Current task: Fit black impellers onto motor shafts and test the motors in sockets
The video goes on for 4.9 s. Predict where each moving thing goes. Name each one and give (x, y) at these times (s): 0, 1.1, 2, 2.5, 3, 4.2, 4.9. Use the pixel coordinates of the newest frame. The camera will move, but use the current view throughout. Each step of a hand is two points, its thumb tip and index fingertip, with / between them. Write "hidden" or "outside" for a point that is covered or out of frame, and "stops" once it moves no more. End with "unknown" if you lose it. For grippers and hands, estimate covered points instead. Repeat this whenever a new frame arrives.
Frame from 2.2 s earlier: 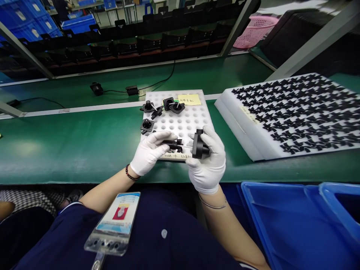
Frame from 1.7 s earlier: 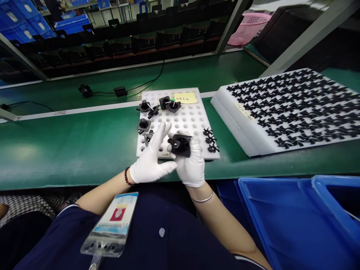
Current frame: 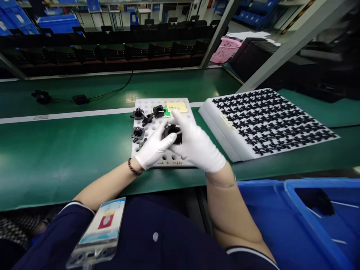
black pump housing with shaft: (174, 134) (230, 156) (181, 149) (182, 147) hidden (133, 131) (105, 98)
black impeller rotor: hidden (190, 131) (155, 144) (162, 148) hidden hidden (98, 105)
black motor with power cord: hidden (41, 130) (41, 130) (41, 130) (41, 130) (33, 125) (57, 115)
left hand: (175, 133)/(172, 122) (191, 129)/(187, 120) (152, 138)/(153, 136) (159, 148)/(160, 133) (160, 153)/(155, 125) (50, 122)/(40, 123) (68, 111)/(79, 108)
right hand: (165, 141)/(173, 109) (249, 154)/(237, 142) (170, 156)/(181, 131) (174, 154)/(178, 132) unknown

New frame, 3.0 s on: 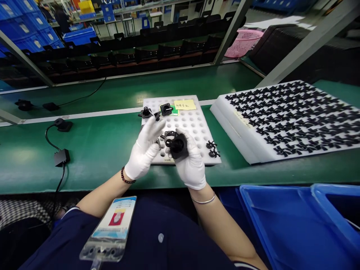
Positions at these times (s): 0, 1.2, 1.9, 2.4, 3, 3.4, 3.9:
black pump housing with shaft: hidden (144, 127) (119, 97) (49, 4) (104, 54) (114, 93) hidden
black pump housing with shaft: (166, 110) (166, 110) (166, 110) (166, 110) (166, 110) (166, 110) (210, 92)
black motor with power cord: (63, 125) (57, 122) (62, 108) (30, 23) (93, 54) (113, 92) (52, 102)
left hand: (164, 145)/(161, 120) (71, 120)/(63, 121) (84, 107)/(93, 106) (44, 24)/(50, 26) (112, 59)/(89, 49) (120, 95)/(110, 91) (158, 108)/(159, 99)

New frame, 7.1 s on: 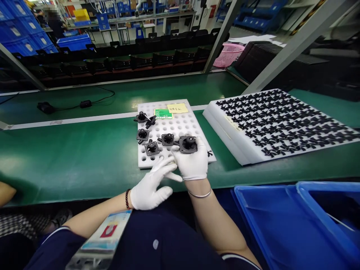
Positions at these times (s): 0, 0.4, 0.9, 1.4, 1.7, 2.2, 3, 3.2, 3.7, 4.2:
black pump housing with shaft: (188, 144) (170, 154) (181, 141) (184, 148) (186, 148) (183, 149) (166, 120) (165, 122) (166, 121) hidden
left hand: (171, 188)/(175, 158) (167, 173)/(166, 146) (128, 156)/(126, 145) (128, 171)/(131, 164) (130, 170)/(132, 163) (130, 169)/(133, 162) (131, 168)/(134, 162) (131, 168)/(134, 162) (131, 168)/(134, 162) (129, 166)/(132, 158)
right hand: (193, 136)/(188, 135) (174, 141)/(170, 141) (192, 135)/(183, 132) (197, 137)/(178, 138) (194, 139)/(181, 139) (194, 140)/(177, 139) (164, 114)/(165, 116) (163, 116)/(165, 118) (165, 120)/(171, 122) (157, 124)/(150, 124)

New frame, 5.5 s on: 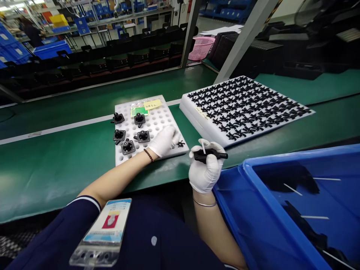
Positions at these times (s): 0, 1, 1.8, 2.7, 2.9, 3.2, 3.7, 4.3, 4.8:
black pump housing with shaft: (208, 154) (202, 151) (186, 148) (172, 156) (163, 158) (162, 156) (149, 156) (154, 157) (139, 168)
black impeller rotor: (181, 144) (180, 137) (162, 144) (148, 153) (145, 154) (143, 155) hidden hidden hidden
left hand: (177, 136)/(176, 142) (184, 140)/(176, 140) (168, 147)/(164, 139) (145, 148)/(146, 148) (141, 148)/(143, 148) (142, 154)/(141, 144) (137, 165)/(137, 142) (136, 172)/(139, 161) unknown
right hand: (205, 152)/(210, 145) (205, 145)/(207, 140) (192, 142)/(190, 139) (159, 161)/(164, 140) (153, 163)/(153, 142) (148, 162)/(151, 142) (153, 146)/(144, 144) (155, 148)/(146, 150) (102, 179)/(99, 162)

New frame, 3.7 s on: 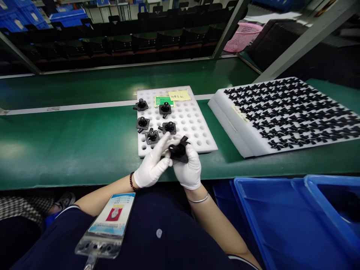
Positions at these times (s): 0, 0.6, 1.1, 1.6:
black pump housing with shaft: (179, 151) (181, 153) (163, 162) (145, 170)
left hand: (173, 160)/(170, 135) (164, 165)/(168, 155) unknown
right hand: (190, 141)/(176, 137) (188, 144)/(175, 144) (127, 167)/(124, 149) (139, 163)/(135, 158)

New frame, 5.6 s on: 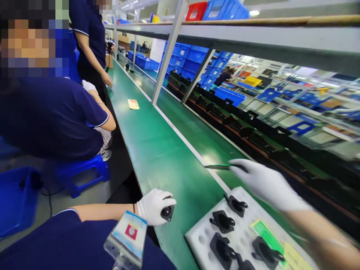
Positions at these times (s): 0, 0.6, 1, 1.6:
black pump housing with shaft: (167, 211) (155, 173) (155, 178) (149, 163)
green pen-like tool: (218, 167) (162, 144) (143, 110) hidden
left hand: (167, 220)/(174, 205) (155, 177)/(158, 168) (155, 180)/(158, 170) (150, 165)/(153, 157)
right hand: (230, 163)/(231, 163) (166, 152)/(166, 150) (149, 124)/(152, 119) (152, 132)/(151, 130)

